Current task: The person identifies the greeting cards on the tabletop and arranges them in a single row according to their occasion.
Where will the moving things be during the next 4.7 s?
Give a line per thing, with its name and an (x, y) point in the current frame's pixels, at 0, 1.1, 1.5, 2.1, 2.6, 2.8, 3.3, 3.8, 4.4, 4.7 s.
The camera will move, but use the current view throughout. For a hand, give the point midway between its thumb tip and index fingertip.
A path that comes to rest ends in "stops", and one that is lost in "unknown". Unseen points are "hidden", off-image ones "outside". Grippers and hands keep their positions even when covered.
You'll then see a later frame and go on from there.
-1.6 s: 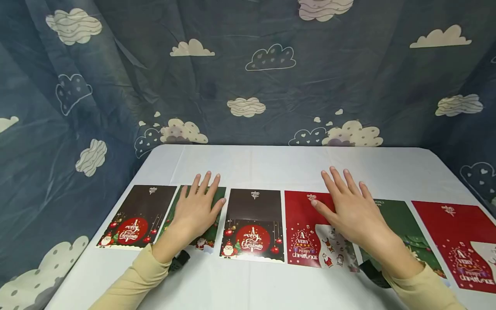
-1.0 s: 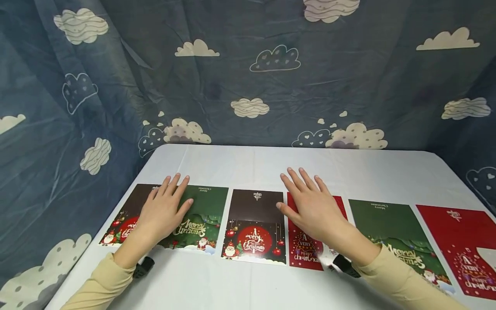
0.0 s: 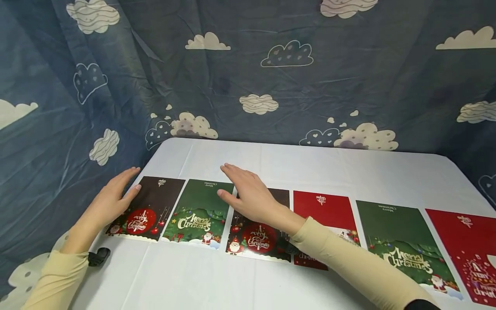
dark brown Christmas card: (147, 208) (147, 208) (147, 208) (147, 208) (147, 206) (145, 205) (146, 202) (148, 197) (158, 182) (169, 172)
left hand: (149, 178) (133, 183) (135, 186) (136, 184) (135, 183) (135, 187) (139, 192) (139, 187) (144, 173) (153, 161)
right hand: (227, 179) (187, 188) stops

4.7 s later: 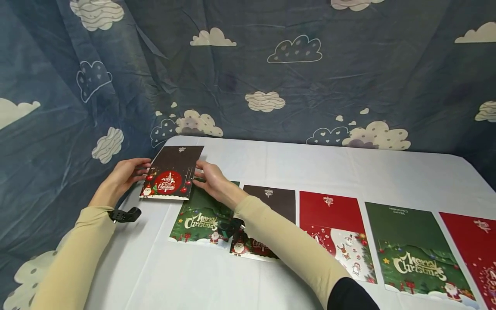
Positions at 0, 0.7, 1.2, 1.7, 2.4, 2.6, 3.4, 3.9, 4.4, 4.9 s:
dark brown Christmas card: (173, 171) (180, 159) stops
left hand: (158, 160) (158, 144) (159, 143) (158, 144) (160, 145) (159, 145) (159, 144) (168, 150) (177, 165) (187, 182)
right hand: (205, 162) (211, 153) (211, 153) (211, 152) (210, 152) (210, 152) (215, 147) (217, 149) (230, 165) (245, 188)

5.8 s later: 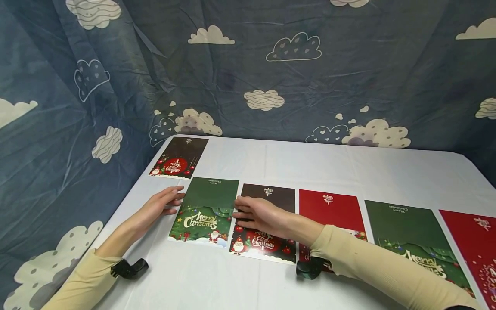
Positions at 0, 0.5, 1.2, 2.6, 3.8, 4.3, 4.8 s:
dark brown Christmas card: (265, 220) (265, 220) (267, 221) (256, 192) (224, 163) stops
left hand: (189, 188) (226, 193) (248, 201) (231, 176) (202, 145) unknown
right hand: (244, 200) (279, 198) (302, 210) (290, 183) (260, 147) (258, 148) (257, 150)

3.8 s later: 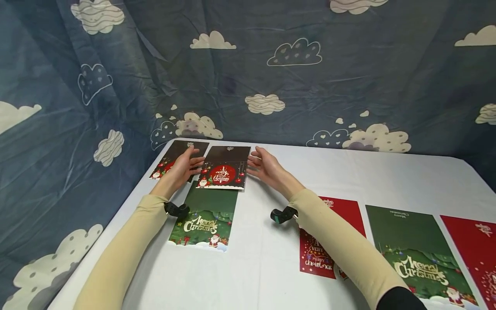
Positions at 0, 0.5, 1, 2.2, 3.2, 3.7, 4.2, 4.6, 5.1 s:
green Christmas card: (205, 214) (205, 214) (205, 214) (205, 214) (205, 214) (205, 214) (205, 218) (206, 225) (212, 229)
right hand: (261, 150) (259, 151) (258, 154) (274, 148) (286, 188) (255, 211) (244, 213) (247, 220) (256, 225)

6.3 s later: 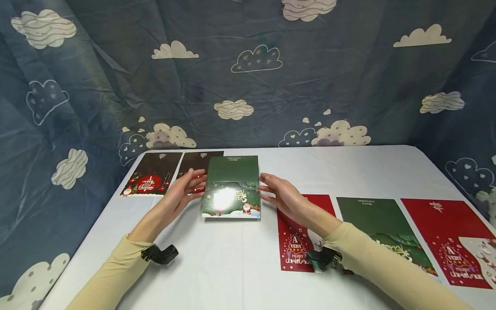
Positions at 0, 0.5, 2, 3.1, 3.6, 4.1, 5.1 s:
green Christmas card: (232, 184) (241, 172) (245, 170) stops
left hand: (207, 171) (218, 156) (233, 155) (326, 197) (355, 214) (358, 218) (352, 207)
right hand: (270, 176) (275, 162) (287, 159) (371, 186) (413, 207) (423, 218) (424, 210)

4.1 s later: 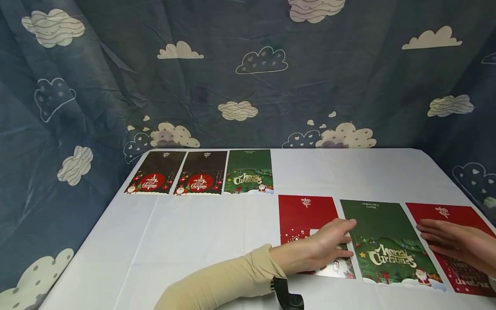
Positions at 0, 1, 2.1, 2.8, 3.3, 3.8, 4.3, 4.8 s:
green Christmas card: (387, 240) (388, 236) (344, 191) (312, 174) (301, 170) stops
left hand: (361, 221) (356, 210) (312, 171) (285, 159) (279, 154) (280, 154) (274, 160) (276, 190)
right hand: (429, 223) (430, 215) (384, 178) (345, 158) (331, 155) (328, 157) (339, 161) (352, 193)

